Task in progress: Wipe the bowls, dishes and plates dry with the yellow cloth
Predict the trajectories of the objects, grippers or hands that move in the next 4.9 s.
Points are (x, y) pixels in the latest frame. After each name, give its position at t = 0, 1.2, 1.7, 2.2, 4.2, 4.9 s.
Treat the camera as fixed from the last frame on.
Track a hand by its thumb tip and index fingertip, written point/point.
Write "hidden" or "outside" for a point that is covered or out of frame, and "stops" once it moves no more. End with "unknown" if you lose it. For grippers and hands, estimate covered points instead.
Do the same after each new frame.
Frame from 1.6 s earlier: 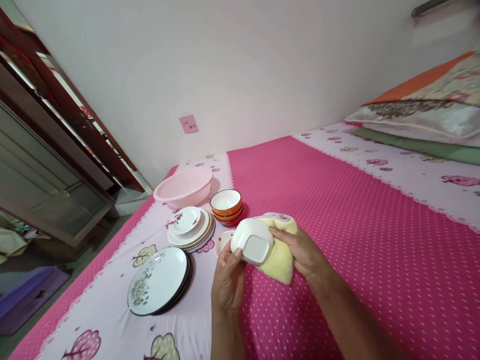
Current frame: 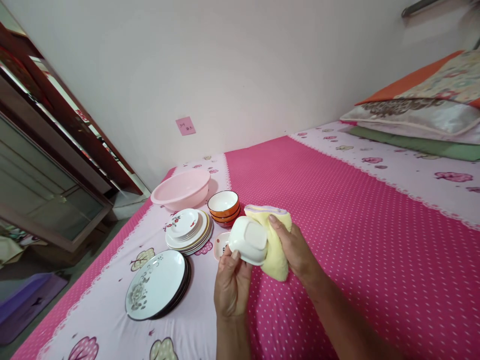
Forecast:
yellow cloth: (275, 243) (254, 234) (274, 239) (252, 243) (290, 236) (317, 221)
small square dish with bear print: (249, 241) hidden (251, 241) hidden (262, 227) (270, 248)
left hand: (237, 246)/(232, 229) (261, 257)/(263, 241) (244, 246)/(237, 226) (240, 242)/(236, 226) (253, 242)/(253, 239) (252, 243)/(266, 242)
right hand: (268, 214)/(259, 216) (250, 243)/(242, 220) (266, 220)/(260, 220) (237, 263)/(227, 234) (279, 212)/(273, 215) (310, 202)/(302, 195)

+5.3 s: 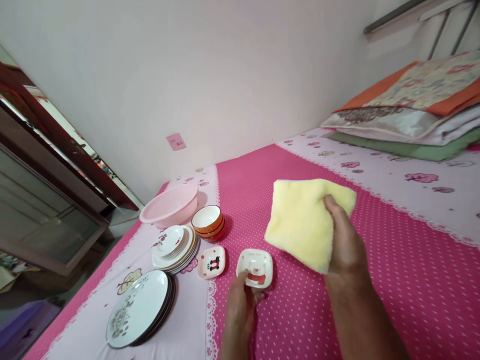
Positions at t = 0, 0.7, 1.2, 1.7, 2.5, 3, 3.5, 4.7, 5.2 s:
yellow cloth: (306, 221) (312, 219) (309, 219) (306, 219) (240, 250) (245, 255) (235, 252) (244, 267) (264, 233)
small square dish with bear print: (255, 268) (243, 228) (239, 231) (238, 224) (230, 225) (223, 225) stops
left hand: (248, 267)/(256, 267) (243, 227)/(242, 226) (238, 231)/(238, 230) (234, 225)/(235, 225) (230, 253)/(228, 243) unknown
right hand: (321, 197)/(311, 199) (333, 194)/(311, 193) (329, 194)/(308, 193) (323, 195)/(304, 193) (245, 238)/(247, 235) (241, 236)/(241, 232) (246, 233)/(244, 232) (242, 251)/(243, 228) (257, 238)/(261, 227)

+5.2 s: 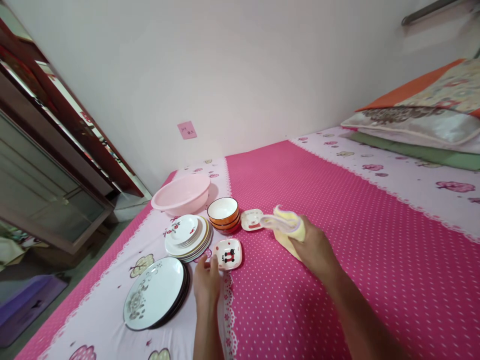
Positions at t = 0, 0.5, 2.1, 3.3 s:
yellow cloth: (287, 229) hidden (266, 257) (253, 253)
small square dish with cat print: (228, 254) (232, 257) (241, 247) (239, 250)
left hand: (213, 254)/(212, 255) (224, 260)/(223, 259) (240, 250)/(236, 229) (242, 251)/(238, 232)

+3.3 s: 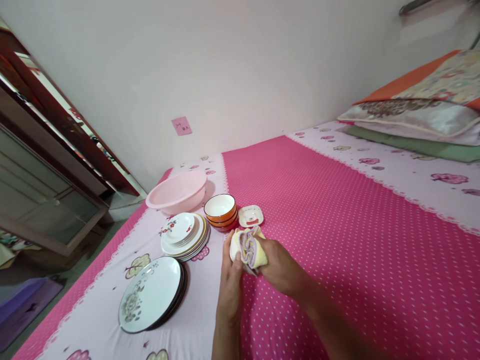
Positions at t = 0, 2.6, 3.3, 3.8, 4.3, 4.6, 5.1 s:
yellow cloth: (251, 250) (266, 250) (277, 239) (263, 231) (271, 241) (266, 253) (243, 252)
small square dish with cat print: (237, 248) hidden (247, 247) (242, 248) (251, 252) (236, 242) (213, 242)
right hand: (248, 262)/(240, 253) (249, 266)/(243, 245) (268, 243)/(258, 222) (263, 242)/(252, 220) (258, 238)/(250, 220) (256, 234)/(252, 218) (235, 264)/(221, 251)

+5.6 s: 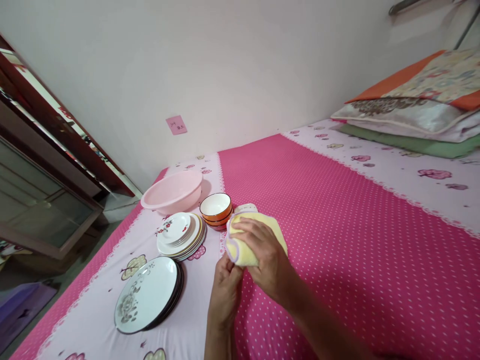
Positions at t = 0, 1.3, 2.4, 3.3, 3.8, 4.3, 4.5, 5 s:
yellow cloth: (253, 240) (246, 259) (275, 266) (295, 253) (256, 287) (285, 268) (280, 281) (280, 285)
small square dish with cat print: hidden (218, 241) (240, 250) (229, 244) (224, 253) (239, 239) (234, 244) (243, 248)
left hand: (247, 260)/(245, 243) (225, 250)/(219, 232) (232, 260)/(236, 242) (211, 246)/(211, 234) (213, 247)/(217, 243) (237, 239)/(236, 233) (229, 243)/(232, 238) (237, 242)/(242, 241)
right hand: (246, 252)/(229, 239) (235, 266)/(217, 260) (260, 234)/(256, 234) (278, 220)/(276, 213) (231, 266)/(237, 265) (251, 261)/(244, 267) (259, 258)/(252, 257) (255, 246)/(253, 251)

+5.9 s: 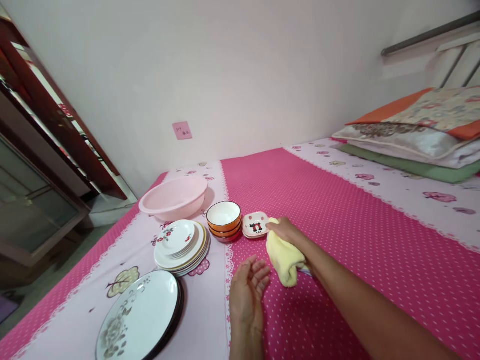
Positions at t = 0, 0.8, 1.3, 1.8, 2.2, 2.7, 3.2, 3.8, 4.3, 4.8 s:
yellow cloth: (284, 256) (285, 251) (296, 269) (271, 275) (276, 281) (279, 286) (279, 289) (280, 293) (283, 292) (299, 271)
left hand: (248, 261)/(255, 259) (251, 261)/(257, 259) (251, 256)/(261, 257) (260, 255)/(253, 249) (261, 263)/(260, 266) (269, 266)/(264, 267) (240, 274)/(239, 285) (245, 281)/(243, 292) (255, 273)/(250, 291) (273, 261)/(275, 270)
right hand: (264, 225)/(267, 225) (264, 224)/(267, 226) (278, 226)/(279, 238) (282, 259)/(268, 258) (280, 258)/(280, 240) (293, 272)/(278, 252) (315, 274)/(305, 265) (291, 281)/(285, 271) (283, 272)/(275, 256) (281, 290)/(272, 258)

